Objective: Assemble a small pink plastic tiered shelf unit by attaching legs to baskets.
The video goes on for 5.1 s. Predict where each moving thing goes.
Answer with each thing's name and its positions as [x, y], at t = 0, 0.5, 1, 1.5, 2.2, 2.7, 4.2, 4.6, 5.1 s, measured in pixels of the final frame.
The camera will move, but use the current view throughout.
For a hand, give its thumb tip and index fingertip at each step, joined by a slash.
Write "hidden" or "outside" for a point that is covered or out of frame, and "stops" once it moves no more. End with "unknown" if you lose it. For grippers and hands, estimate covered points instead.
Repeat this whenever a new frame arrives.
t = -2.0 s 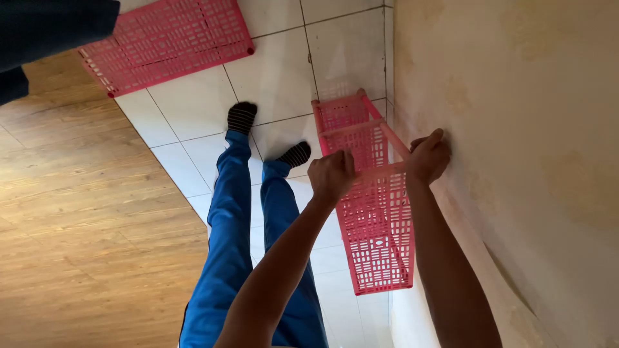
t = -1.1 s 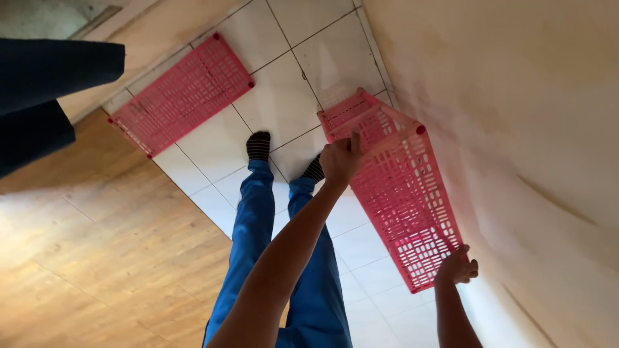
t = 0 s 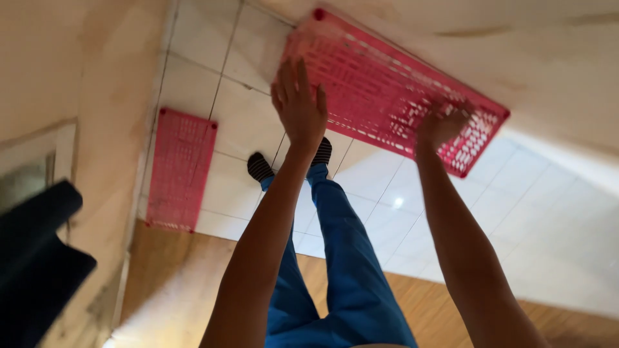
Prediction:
pink straight plastic tube: hidden hidden [453, 153] [453, 153] [453, 153] [453, 153] [453, 153] [450, 159] [451, 171]
left hand: [321, 85]/[301, 59] [336, 117]/[325, 89] [372, 148]/[364, 122] [361, 173]/[351, 152] [329, 198]/[323, 179] [429, 232]/[432, 218] [438, 154]/[436, 147] [430, 148]/[426, 141] [435, 137]/[440, 136]
right hand: [443, 97]/[470, 98] [396, 108]/[428, 104] [396, 135]/[420, 121] [377, 154]/[389, 138] [362, 174]/[369, 162] [447, 230]/[453, 223] [441, 166]/[452, 165] [436, 168]/[441, 170] [436, 177]/[440, 177]

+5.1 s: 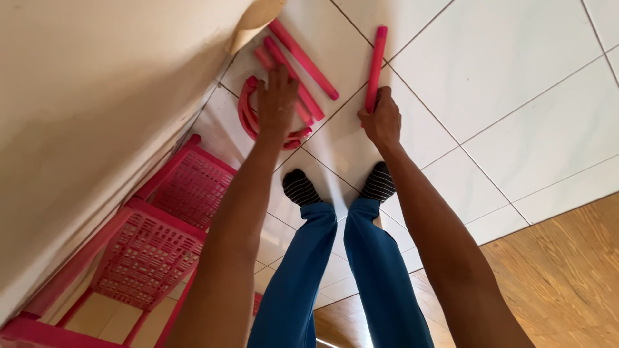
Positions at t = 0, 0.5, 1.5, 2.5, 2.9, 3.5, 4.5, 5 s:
pink straight plastic tube: [375, 70] [391, 105] outside outside outside outside outside outside
faded pink straight plastic tube: [284, 87] [304, 96] outside outside outside outside outside outside
left hand: [285, 93]/[288, 81] [302, 103]/[297, 95] outside outside outside outside outside outside
right hand: [363, 111]/[375, 96] [377, 130]/[385, 123] outside outside outside outside outside outside

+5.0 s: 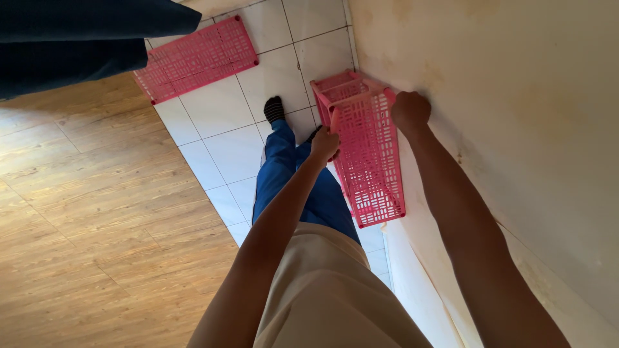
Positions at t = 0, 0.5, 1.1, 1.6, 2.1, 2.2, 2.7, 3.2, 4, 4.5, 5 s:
pink straight plastic tube: [397, 101] [390, 99] [390, 99] [389, 96] [389, 97] [389, 96] [387, 93] [388, 91] [394, 85] [387, 85] [387, 85]
faded pink straight plastic tube: [334, 130] [332, 130] [332, 133] [327, 131] [329, 121] [328, 118] [328, 117] [325, 106] [331, 103] [322, 108] [322, 108]
left hand: [335, 137]/[335, 130] [332, 135]/[329, 125] [331, 138]/[332, 131] [329, 138]/[330, 137] [338, 121]/[338, 127] [332, 111]/[335, 116] [340, 115]/[336, 118] [337, 101]/[337, 103] [333, 96]/[336, 104] [315, 106]/[317, 106] [312, 178]/[311, 179]
right hand: [399, 104]/[401, 106] [389, 106]/[394, 104] [393, 101]/[397, 103] [393, 98]/[396, 100] [393, 99]/[397, 100] [392, 98]/[396, 99] [389, 96]/[395, 98] [392, 92]/[400, 95] [401, 79]/[413, 74] [407, 190]/[412, 186] [300, 282]/[296, 278]

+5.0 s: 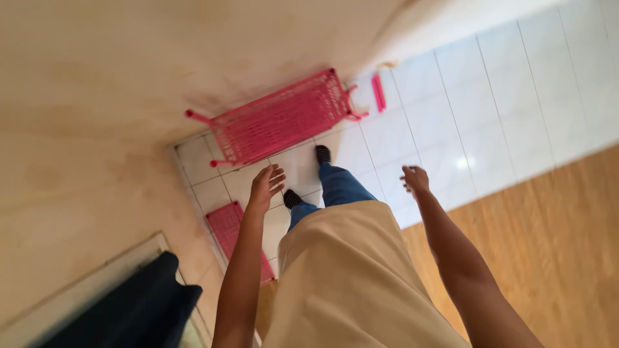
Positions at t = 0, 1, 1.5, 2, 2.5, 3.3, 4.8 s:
pink straight plastic tube: [381, 92] [381, 92] [381, 92] [381, 92] [381, 92] [381, 92] [407, 104]
left hand: [269, 167]/[277, 166] [413, 134]/[412, 137] [429, 126]/[427, 131] [412, 124]/[410, 130] [386, 117]/[383, 123] [370, 104]/[368, 103] [377, 93]/[366, 99]
right hand: [402, 167]/[403, 169] [486, 188]/[482, 191] [483, 187]/[478, 190] [461, 199]/[457, 203] [420, 155]/[421, 159] [386, 110]/[388, 109] [411, 94]/[407, 97]

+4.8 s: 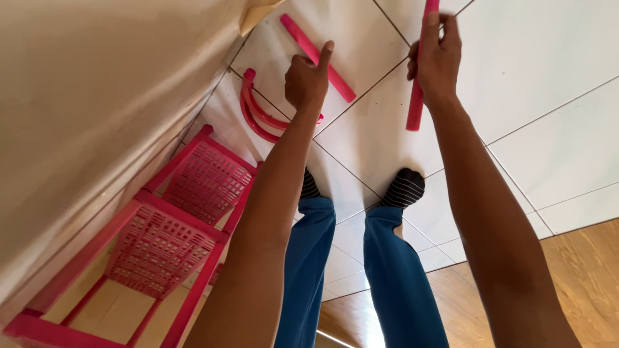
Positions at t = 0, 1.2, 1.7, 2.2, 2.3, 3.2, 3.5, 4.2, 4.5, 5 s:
pink straight plastic tube: [423, 64] [420, 306] outside outside outside [187, 344] [206, 330] [199, 327] [199, 327] [198, 312]
pink straight plastic tube: [318, 58] [197, 327] outside [51, 337] [47, 342] [35, 330] [18, 344] [8, 336] [9, 327] [4, 326]
left hand: [330, 46]/[311, 67] [187, 324]/[221, 305] outside/[37, 347] outside/[58, 320] outside/[51, 326] outside/[45, 319] outside/[30, 331] outside [28, 333]/[4, 312] [23, 345]/[29, 325]
right hand: [434, 13]/[427, 16] [414, 306]/[399, 280] outside outside outside outside/[173, 346] [196, 328]/[184, 330] [190, 328]/[180, 327] [188, 328]/[182, 322] [191, 315]/[187, 303]

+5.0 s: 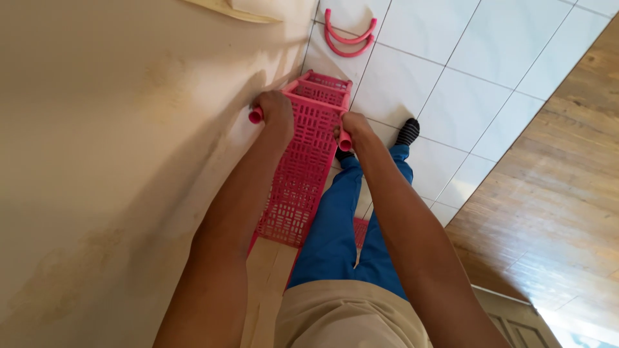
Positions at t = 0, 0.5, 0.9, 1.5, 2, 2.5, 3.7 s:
pink straight plastic tube: [344, 132] [342, 139] [335, 139] [329, 139] [331, 133] [326, 128] [351, 117]
pink straight plastic tube: [268, 107] [263, 115] [261, 109] [262, 115] [261, 112] hidden [250, 146]
left hand: [276, 118]/[275, 113] [273, 112]/[272, 112] [275, 112]/[271, 107] [270, 117]/[268, 112] [272, 112]/[270, 109] [281, 81]/[274, 84] [259, 148]/[255, 143]

